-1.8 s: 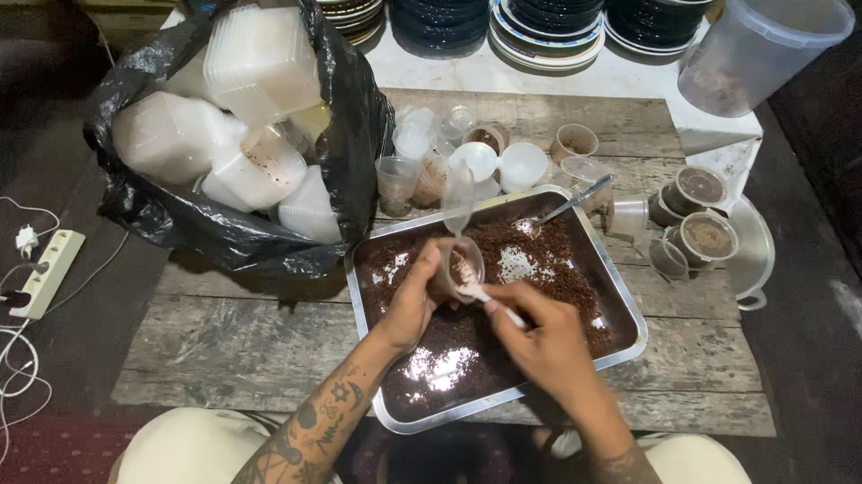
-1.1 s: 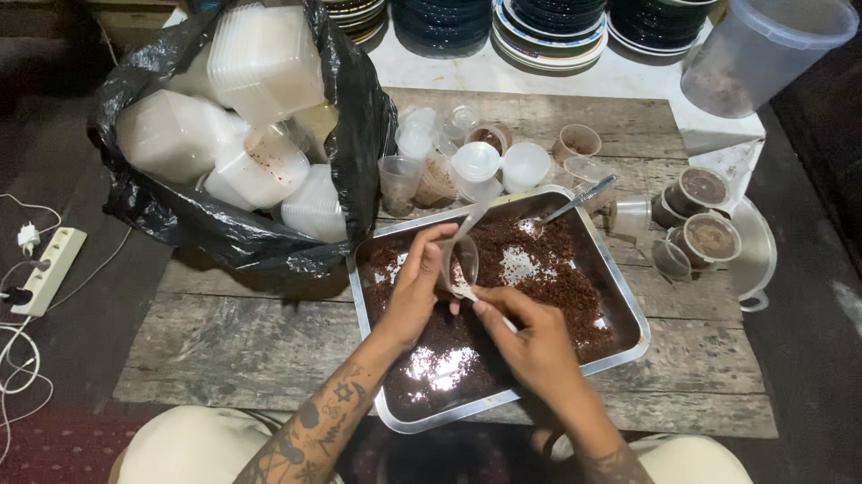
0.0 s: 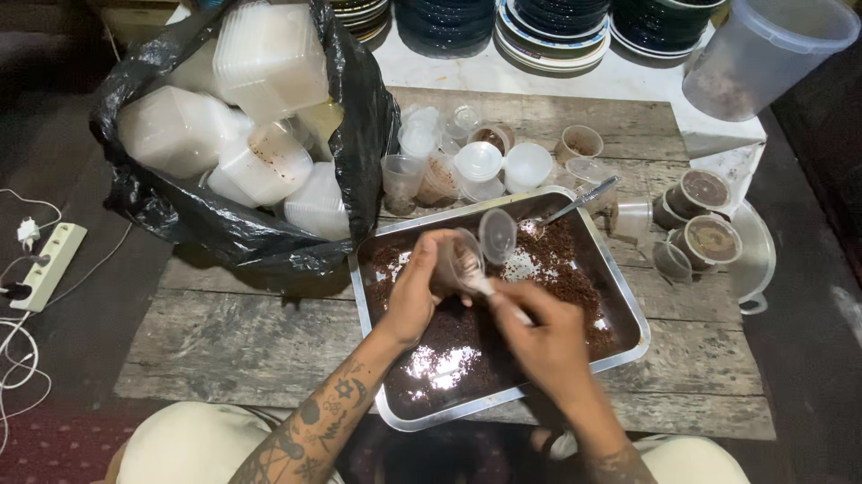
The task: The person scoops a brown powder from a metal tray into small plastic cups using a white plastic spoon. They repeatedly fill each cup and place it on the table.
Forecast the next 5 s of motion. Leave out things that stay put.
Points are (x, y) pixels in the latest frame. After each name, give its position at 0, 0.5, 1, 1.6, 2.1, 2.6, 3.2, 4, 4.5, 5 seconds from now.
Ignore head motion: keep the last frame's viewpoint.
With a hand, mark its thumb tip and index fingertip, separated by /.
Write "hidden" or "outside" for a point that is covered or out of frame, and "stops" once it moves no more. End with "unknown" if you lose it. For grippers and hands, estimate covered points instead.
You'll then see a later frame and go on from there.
clear plastic cup with hinged lid: (455, 262) (443, 261) (452, 263) (430, 244) (457, 259) (465, 263) (466, 267) (466, 265) (471, 268) (460, 261)
white plastic spoon: (493, 292) (492, 291) (476, 295) (554, 271) (535, 291) (545, 270) (537, 272) (572, 257) (565, 272) (532, 279)
left hand: (426, 241)/(459, 236) (425, 257)/(448, 239) (435, 258)/(455, 242) (401, 241)/(420, 220) (472, 290)/(447, 231) (484, 295)/(454, 227) (482, 295)/(464, 230) (484, 293)/(462, 231) (492, 296)/(470, 236) (481, 286)/(455, 229)
right hand: (496, 303)/(489, 290) (498, 307)/(489, 290) (484, 317)/(478, 298) (572, 294)/(569, 276) (543, 305)/(534, 296) (543, 272)/(544, 271) (535, 269)/(529, 269) (591, 247)/(576, 250) (589, 273)/(570, 270) (540, 300)/(532, 282)

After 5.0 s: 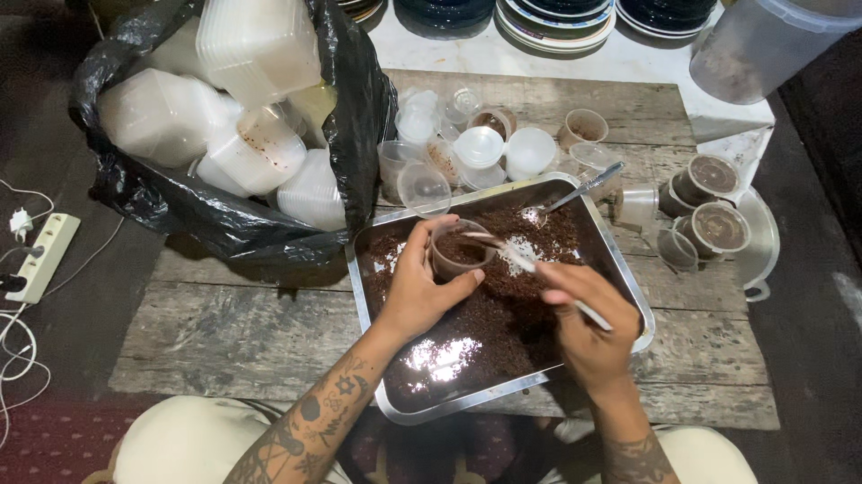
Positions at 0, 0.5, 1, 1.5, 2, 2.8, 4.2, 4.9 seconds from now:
clear plastic cup with hinged lid: (461, 251) (480, 273) (477, 274) (474, 272) (476, 273) stops
left hand: (483, 277)/(456, 218) (485, 310)/(483, 237) (500, 306)/(481, 243) (500, 302)/(477, 238) (501, 302)/(478, 239) (495, 309)/(480, 239) (501, 312)/(490, 249) (503, 314)/(489, 253)
right hand: (545, 292)/(537, 273) (546, 267)/(538, 274) (537, 279)/(527, 276) (543, 270)/(523, 273) (551, 265)/(531, 271) stops

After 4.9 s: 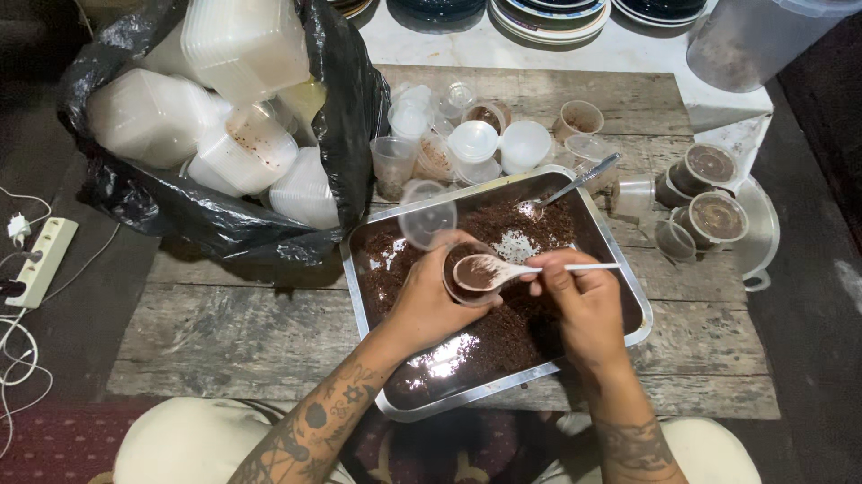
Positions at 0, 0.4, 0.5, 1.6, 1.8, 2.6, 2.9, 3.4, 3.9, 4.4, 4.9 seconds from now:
left hand: (497, 309)/(483, 248) (494, 302)/(470, 245) (495, 304)/(464, 247) (481, 305)/(475, 243) (493, 311)/(476, 249) (496, 317)/(479, 253) (479, 314)/(476, 240) (493, 315)/(483, 255) (481, 303)/(479, 245) (482, 297)/(466, 228) (471, 300)/(469, 226)
right hand: (547, 256)/(529, 262) (542, 257)/(525, 263) (537, 258)/(521, 263) (536, 259)/(520, 262) (533, 258)/(518, 261) (527, 260)/(517, 261) (529, 258)/(520, 260) (526, 266)/(517, 267) (540, 267)/(529, 266) (561, 258)/(547, 260) (525, 264)/(518, 264)

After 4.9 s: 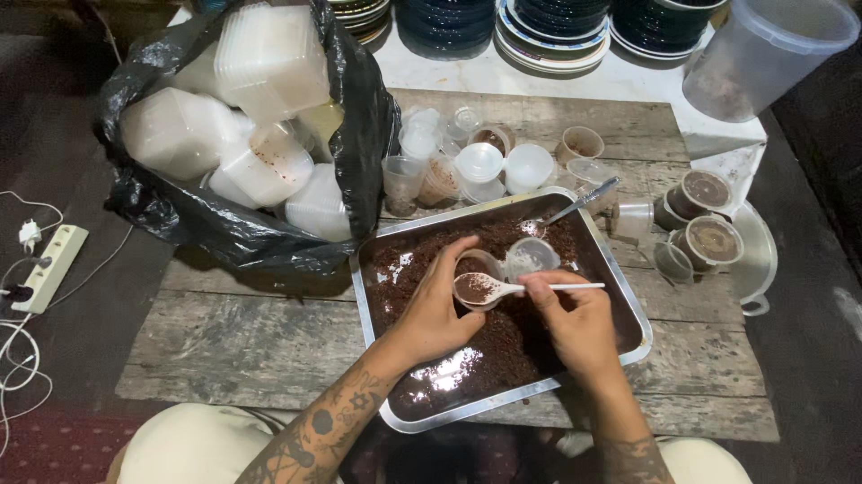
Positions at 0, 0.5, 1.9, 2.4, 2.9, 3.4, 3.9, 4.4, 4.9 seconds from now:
clear plastic cup with hinged lid: (477, 280) (478, 282) (443, 253) (452, 260) (467, 270) (476, 278) (475, 287) stops
white plastic spoon: (524, 288) (529, 286) (595, 272) (550, 277) (530, 284) (524, 286) (525, 288) (535, 287) (538, 285)
left hand: (476, 311)/(476, 240) (497, 325)/(481, 249) (459, 278)/(436, 218) (469, 282)/(450, 221) (488, 298)/(470, 238) (486, 310)/(487, 254) (504, 318)/(486, 261) (498, 303)/(473, 258) (499, 314)/(476, 257)
right hand: (529, 278)/(522, 278) (534, 277)/(525, 280) (597, 259)/(585, 272) (546, 276)/(541, 279) (525, 291)/(520, 283) (537, 276)/(521, 282) (534, 274)/(519, 278) (550, 276)/(535, 283) (556, 276)/(533, 279)

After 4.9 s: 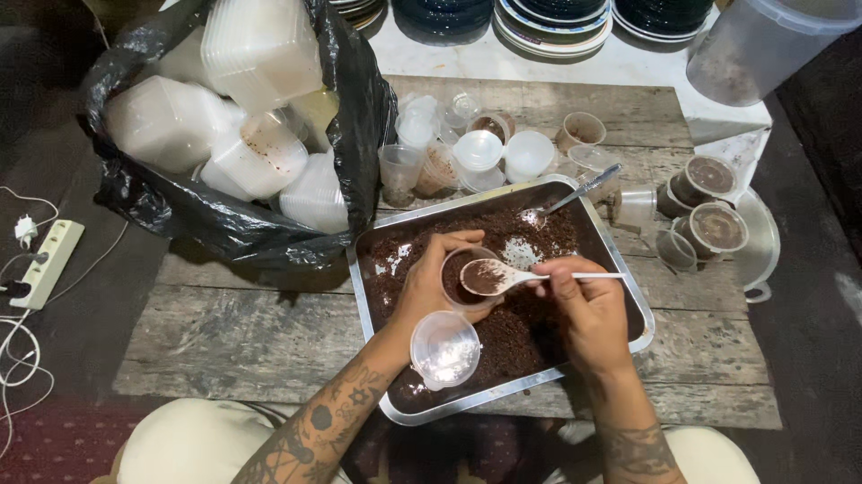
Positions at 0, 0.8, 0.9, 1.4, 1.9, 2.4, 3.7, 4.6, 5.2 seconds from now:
clear plastic cup with hinged lid: (471, 278) (475, 270) (481, 269) (475, 275) (471, 270) (472, 265) (439, 254) (462, 261) (462, 264)
white plastic spoon: (539, 277) (530, 278) (539, 279) (535, 284) (527, 275) (537, 271) (567, 286) (579, 263) (548, 271)
left hand: (499, 307)/(475, 249) (480, 312)/(471, 236) (481, 310)/(477, 232) (494, 306)/(479, 241) (488, 298)/(478, 238) (477, 298)/(459, 228) (472, 266)/(422, 221) (482, 287)/(450, 231) (493, 289)/(467, 230)
right hand: (557, 267)/(533, 271) (530, 273)/(520, 271) (547, 268)/(532, 268) (536, 278)/(526, 275) (530, 266)/(521, 270) (554, 262)/(534, 264) (569, 270)/(568, 280) (587, 255)/(569, 262) (568, 271)/(544, 264)

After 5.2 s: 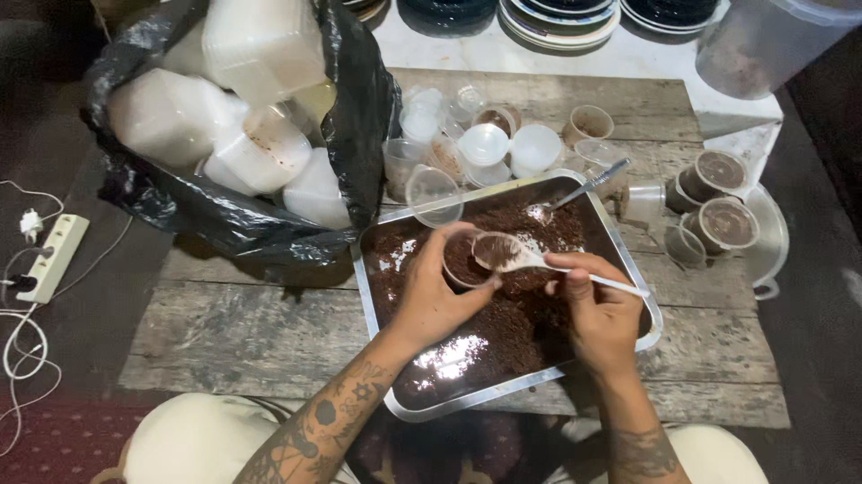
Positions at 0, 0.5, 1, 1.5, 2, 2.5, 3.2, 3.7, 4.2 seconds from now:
clear plastic cup with hinged lid: (469, 259) (475, 271) (477, 272) (470, 264) (477, 272) (483, 275) stops
white plastic spoon: (556, 268) (528, 275) (525, 275) (541, 272) (541, 272) (535, 275) (547, 273) stops
left hand: (500, 286)/(474, 225) (508, 303)/(483, 244) (511, 302)/(479, 246) (495, 288)/(466, 229) (497, 304)/(480, 241) (497, 305)/(489, 244) (497, 305)/(488, 245) (505, 304)/(490, 248) (507, 306)/(490, 247)
right hand: (576, 267)/(551, 260) (536, 265)/(522, 265) (532, 264)/(518, 267) (559, 263)/(536, 265) (561, 263)/(538, 265) (540, 268)/(528, 267) (561, 261)/(543, 260) (567, 250)/(540, 266) (573, 255)/(546, 262)

